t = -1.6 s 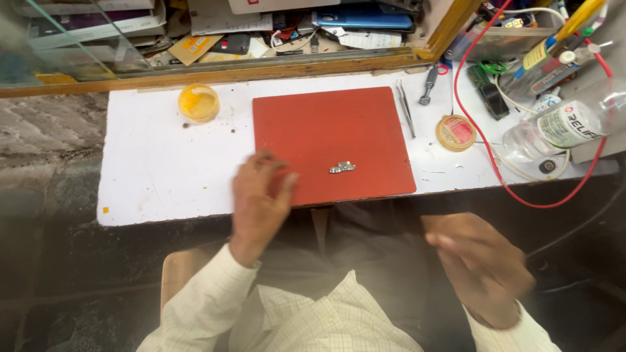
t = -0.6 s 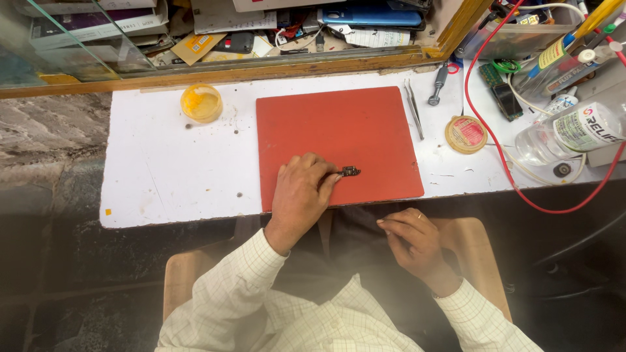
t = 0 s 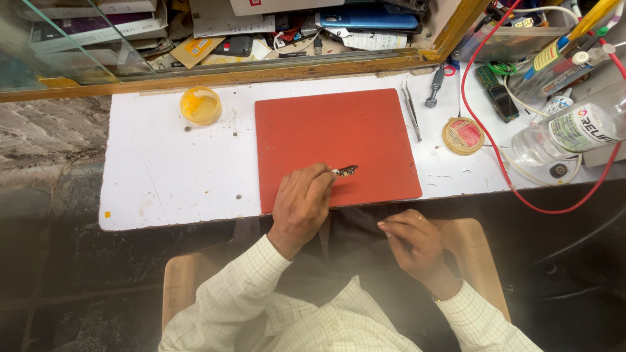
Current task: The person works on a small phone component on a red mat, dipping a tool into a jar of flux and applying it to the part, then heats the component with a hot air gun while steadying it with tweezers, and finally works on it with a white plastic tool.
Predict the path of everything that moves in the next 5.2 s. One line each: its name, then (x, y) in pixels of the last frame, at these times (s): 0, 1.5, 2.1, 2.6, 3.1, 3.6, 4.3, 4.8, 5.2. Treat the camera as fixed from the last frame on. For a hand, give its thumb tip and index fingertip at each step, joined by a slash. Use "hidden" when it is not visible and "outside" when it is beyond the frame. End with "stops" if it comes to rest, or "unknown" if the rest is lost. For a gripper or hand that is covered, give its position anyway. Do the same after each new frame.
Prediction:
small phone circuit board: (344, 171) (340, 169) (341, 169) (352, 176) stops
left hand: (329, 179)/(330, 174) (331, 167)/(328, 166) (332, 175)/(330, 168) (344, 179)/(340, 175) (350, 181)/(346, 176) (324, 189)/(322, 183) (275, 181)/(267, 173) (266, 182)/(263, 170) (262, 184)/(259, 170)
right hand: (388, 230)/(383, 226) (384, 234)/(377, 227) (379, 237)/(372, 232) (380, 239)/(373, 233) (377, 241)/(369, 236) (398, 234)/(391, 229) outside unknown

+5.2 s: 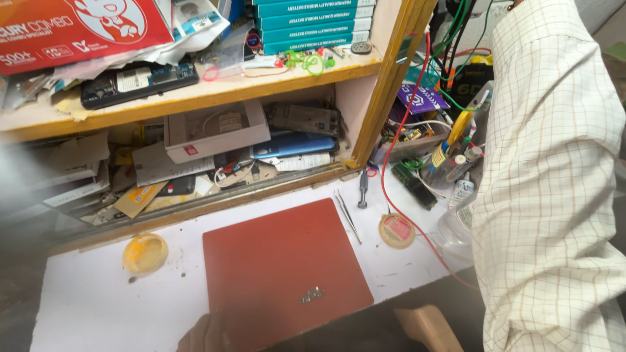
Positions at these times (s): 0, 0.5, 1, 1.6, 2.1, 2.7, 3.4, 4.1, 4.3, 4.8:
left hand: (220, 325)/(216, 309) (221, 329)/(215, 311) (218, 333)/(212, 316) outside outside outside outside outside outside outside

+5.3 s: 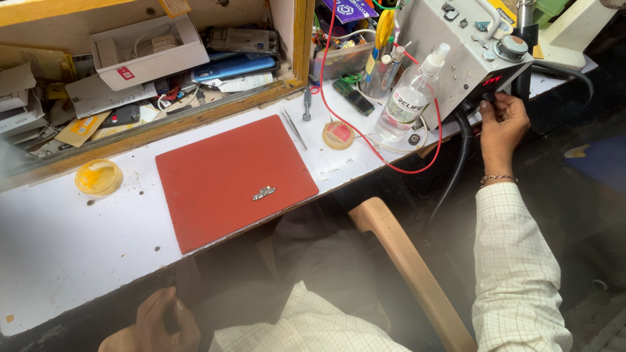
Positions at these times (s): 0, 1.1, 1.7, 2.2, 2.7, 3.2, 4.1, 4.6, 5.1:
right hand: (480, 97)/(494, 89) (480, 97)/(493, 90) (480, 98)/(493, 90) (481, 97)/(494, 89) (481, 97)/(496, 89) (491, 99)/(503, 93) (464, 110)/(476, 103) (465, 117)/(483, 108) (503, 100)/(528, 88)

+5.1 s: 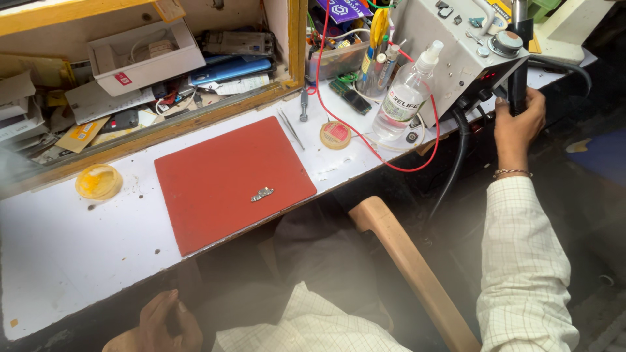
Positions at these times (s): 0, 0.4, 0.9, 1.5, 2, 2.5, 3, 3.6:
left hand: (176, 304)/(167, 298) (175, 304)/(168, 294) (191, 292)/(185, 282) (189, 292)/(184, 281) (186, 293)/(180, 282) (192, 294)/(185, 282) stops
right hand: (499, 98)/(524, 85) (531, 56)/(535, 44) (555, 34)/(554, 35) (522, 5)/(542, 5) outside outside outside outside

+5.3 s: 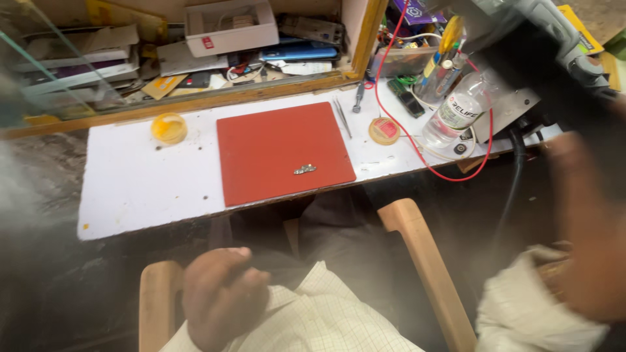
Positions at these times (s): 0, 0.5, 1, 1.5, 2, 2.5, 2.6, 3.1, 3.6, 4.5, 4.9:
black hot air gun: hidden (152, 267) (180, 236) (203, 210) (249, 191) (242, 178) (243, 174) (245, 143) (249, 167) (260, 174) (261, 171)
curved metal tweezers: (343, 118) (343, 118) (343, 118) (343, 118) (343, 113) hidden hidden hidden (370, 172) (358, 148) (368, 149)
left hand: (260, 269)/(254, 271) (242, 267)/(234, 273) (51, 244)/outside (211, 247)/(196, 245) (265, 206)/(250, 217) (201, 216)/(237, 198) (186, 219)/(238, 189) (210, 155)/(230, 161) (254, 198)/(235, 202) (271, 179)/(261, 192) (272, 178)/(259, 187)

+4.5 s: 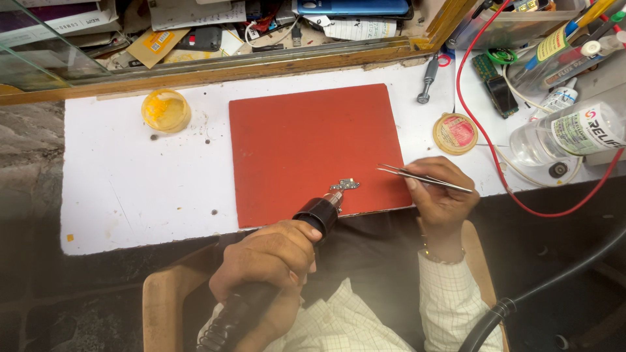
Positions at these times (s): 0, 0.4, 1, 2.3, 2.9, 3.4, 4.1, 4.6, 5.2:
black hot air gun: (289, 249) (291, 245) (294, 246) (295, 244) stops
curved metal tweezers: (425, 179) (439, 180) (460, 171) stops
left hand: (306, 261)/(289, 279) (308, 262)/(287, 274) (311, 260)/(293, 277) (314, 258)/(294, 271) (312, 265)/(295, 268) (318, 252)/(292, 266) stops
right hand: (408, 175)/(413, 165) (425, 179)/(437, 172) (449, 171)/(465, 164) stops

